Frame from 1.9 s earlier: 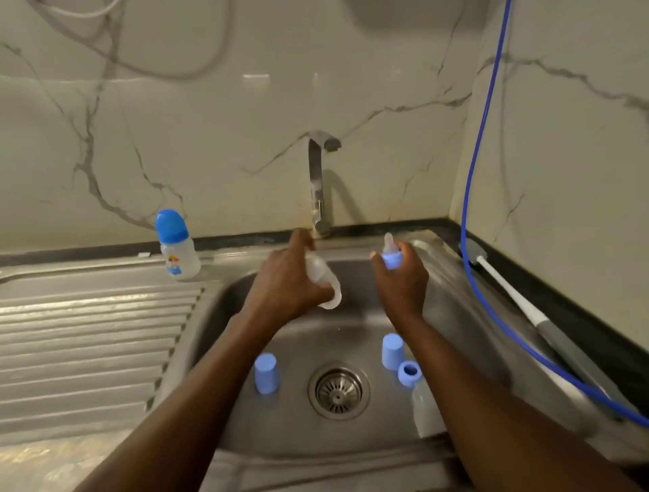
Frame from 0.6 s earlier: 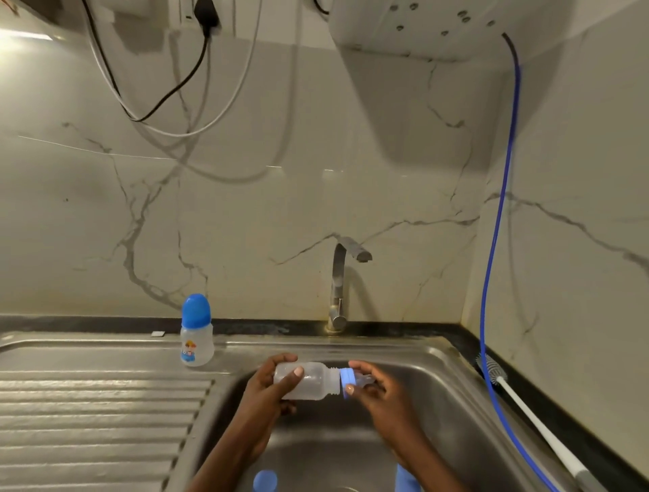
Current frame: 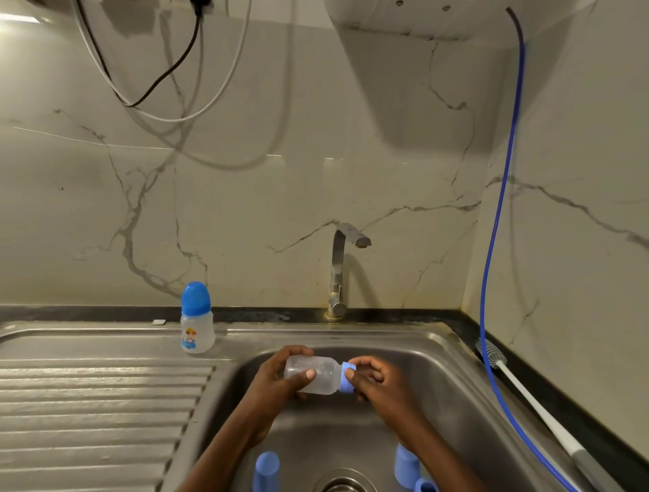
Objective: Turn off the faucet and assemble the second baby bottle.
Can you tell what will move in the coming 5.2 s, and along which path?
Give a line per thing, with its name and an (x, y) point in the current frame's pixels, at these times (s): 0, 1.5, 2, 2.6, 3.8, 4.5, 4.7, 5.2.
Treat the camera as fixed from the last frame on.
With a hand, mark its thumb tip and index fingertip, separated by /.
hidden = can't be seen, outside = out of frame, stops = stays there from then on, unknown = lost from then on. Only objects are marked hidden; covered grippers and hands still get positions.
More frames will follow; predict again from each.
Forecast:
clear baby bottle body: (314, 374) (318, 367) (277, 345) (268, 345) (276, 357) (297, 359) (300, 359) (305, 395)
blue collar with nipple: (348, 377) (351, 373) (306, 339) (299, 342) (306, 362) hidden hidden hidden
blue protective bottle cover: (267, 473) (267, 473) (267, 473) (337, 380) (337, 366) (342, 369) (347, 368) (330, 368)
left hand: (314, 373)/(311, 356) (320, 374)/(316, 350) (279, 344)/(270, 330) (269, 336)/(255, 326) (263, 343)/(260, 328) (290, 349)/(283, 332) (294, 357)/(288, 336) (316, 414)/(306, 377)
right hand: (347, 373)/(346, 367) (353, 369)/(347, 365) (281, 490)/(275, 433) (337, 397)/(337, 383) (335, 382)/(338, 356) (342, 383)/(345, 357) (346, 383)/(348, 356) (331, 373)/(341, 336)

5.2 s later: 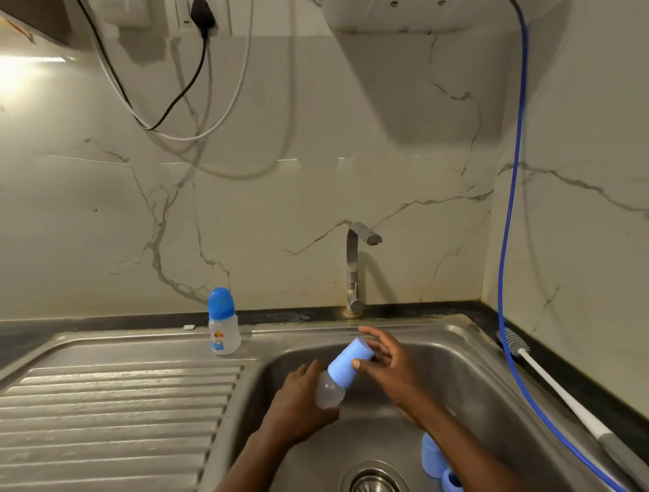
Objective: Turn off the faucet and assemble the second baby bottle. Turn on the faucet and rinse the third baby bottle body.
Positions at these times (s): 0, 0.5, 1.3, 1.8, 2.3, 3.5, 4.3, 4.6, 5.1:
clear baby bottle body: (328, 390) (208, 318) (190, 331) stops
blue protective bottle cover: (350, 362) (198, 283) (185, 296) stops
clear baby bottle body: hidden hidden hidden hidden outside outside outside (365, 375) (364, 364)
left hand: (339, 407)/(328, 372) (226, 325)/(196, 307) (195, 336)/(176, 313) (204, 325)/(174, 302) (339, 403)/(331, 362) (359, 289)/(353, 287) outside/(501, 485) (365, 378)/(352, 371) (381, 382)/(365, 351)
right hand: (352, 367)/(358, 331) (348, 364)/(361, 345) (343, 373)/(352, 351) (364, 366)/(360, 352) (394, 404)/(396, 397) (400, 374)/(394, 371) (424, 361)/(413, 355) (415, 346)/(423, 341) (358, 356)/(365, 341)

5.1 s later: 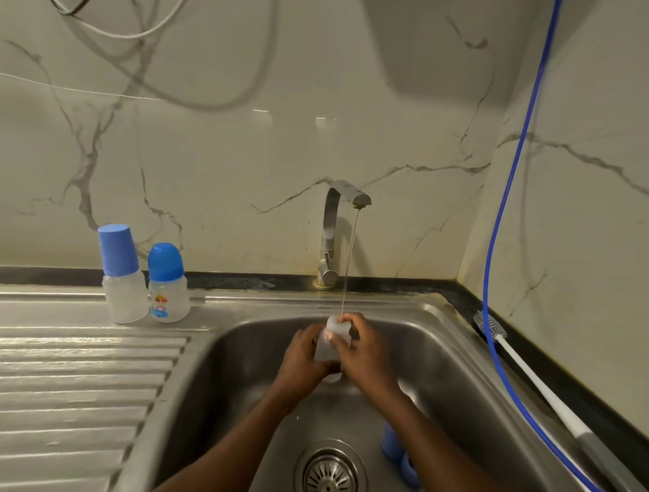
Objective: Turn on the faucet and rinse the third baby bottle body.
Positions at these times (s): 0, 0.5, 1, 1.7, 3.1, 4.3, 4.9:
clear baby bottle body: (332, 340) (337, 347) (329, 339) (336, 332) (342, 337) (336, 361) (329, 382)
left hand: (351, 363)/(336, 327) (346, 359)/(340, 334) (343, 359)/(332, 333) (346, 360)/(337, 335) (348, 370)/(340, 337) (355, 360)/(335, 308) (328, 409)/(323, 366)
right hand: (327, 334)/(337, 317) (325, 343)/(336, 317) (313, 349)/(337, 310) (323, 341)/(336, 313) (326, 335)/(353, 305) (322, 386)/(322, 373) (330, 376)/(334, 361)

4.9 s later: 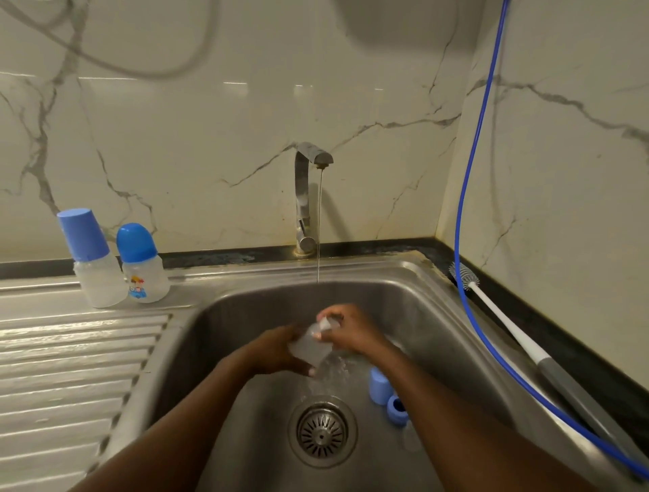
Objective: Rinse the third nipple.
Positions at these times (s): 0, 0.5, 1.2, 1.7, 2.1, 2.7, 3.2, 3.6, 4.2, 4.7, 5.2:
clear baby bottle body: (313, 343) (327, 361) (341, 371) (405, 455) (403, 478) (380, 446) stops
clear silicone nipple: (411, 436) (411, 436) (411, 436) (378, 390) (354, 356) (320, 309) (326, 296) (323, 288) (322, 283) (317, 286) (321, 299)
left hand: (313, 367)/(307, 329) (334, 386)/(320, 339) (341, 374)/(336, 343) (398, 470)/(405, 415) outside/(421, 418) (318, 320)/(320, 300) (321, 315)/(320, 288) (316, 310)/(318, 295) (304, 318)/(302, 294) (306, 314)/(313, 292) (284, 318)/(290, 291)
right hand: (313, 337)/(317, 323) (320, 341)/(334, 347) (375, 356)/(377, 360) (402, 421)/(417, 420) (408, 418)/(419, 413) (321, 310)/(319, 303) (319, 294)/(317, 295) (322, 294)/(317, 285) (316, 292)/(312, 276) (306, 294)/(314, 278) (328, 308)/(326, 301)

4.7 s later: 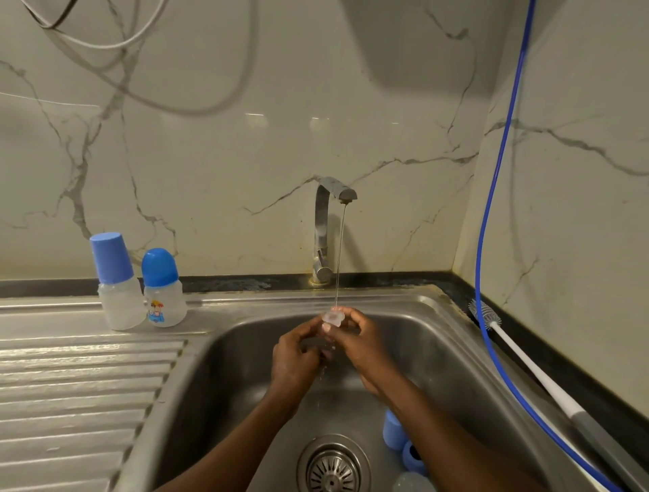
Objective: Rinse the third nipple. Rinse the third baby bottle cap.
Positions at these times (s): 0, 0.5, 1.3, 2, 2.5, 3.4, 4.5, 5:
clear silicone nipple: (334, 318) (337, 331) (417, 444) (430, 479) outside hidden hidden hidden
blue screw ring cap: (413, 456) (413, 456) (413, 456) (413, 456) (413, 456) (371, 351) (332, 340) (348, 338)
left hand: (322, 347)/(330, 324) (299, 349)/(306, 322) (309, 358)/(317, 335) (311, 354)/(318, 338) (312, 353)/(318, 337) (322, 367)/(321, 338) (327, 349)/(330, 326) (339, 360)/(340, 334)
right hand: (323, 326)/(331, 309) (344, 342)/(342, 333) (405, 430)/(414, 425) (423, 467)/(438, 481) (396, 424)/(426, 427) (367, 360)/(362, 335) (317, 345)/(320, 330) (333, 340)/(336, 332)

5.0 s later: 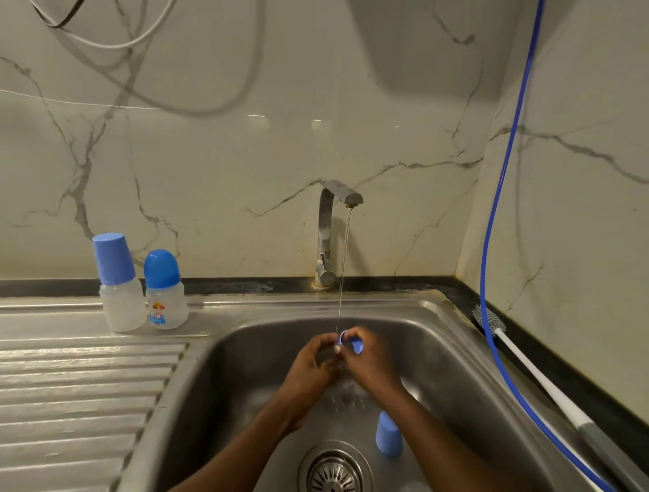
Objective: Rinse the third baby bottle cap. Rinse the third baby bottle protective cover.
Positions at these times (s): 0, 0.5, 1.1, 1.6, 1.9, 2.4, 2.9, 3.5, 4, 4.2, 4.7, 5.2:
blue screw ring cap: (351, 343) (338, 337) (338, 341) (339, 348) (338, 329) (415, 405) (432, 473) (421, 473) stops
blue protective bottle cover: (388, 432) (388, 432) (388, 432) (388, 432) (388, 432) (388, 432) (388, 432) (387, 436) (336, 345) (333, 323) (327, 339) (338, 348)
left hand: (342, 365)/(344, 339) (338, 359)/(337, 331) (338, 366)/(333, 337) (335, 358)/(333, 339) (326, 356)/(313, 329) (313, 376)/(322, 344) (315, 379)/(324, 345) (320, 379)/(326, 347) (338, 364)/(338, 344) (331, 355)/(320, 313) (325, 359)/(321, 337) (317, 378)/(311, 342)
right hand: (336, 344)/(338, 336) (328, 346)/(330, 333) (331, 350)/(330, 328) (325, 338)/(334, 324) (328, 339)/(335, 312) (409, 405)/(419, 402) (419, 455)/(425, 435) (366, 429)/(388, 395) (332, 346)/(331, 325) (328, 327)/(335, 305) (324, 347)/(327, 322) (334, 349)/(337, 325)

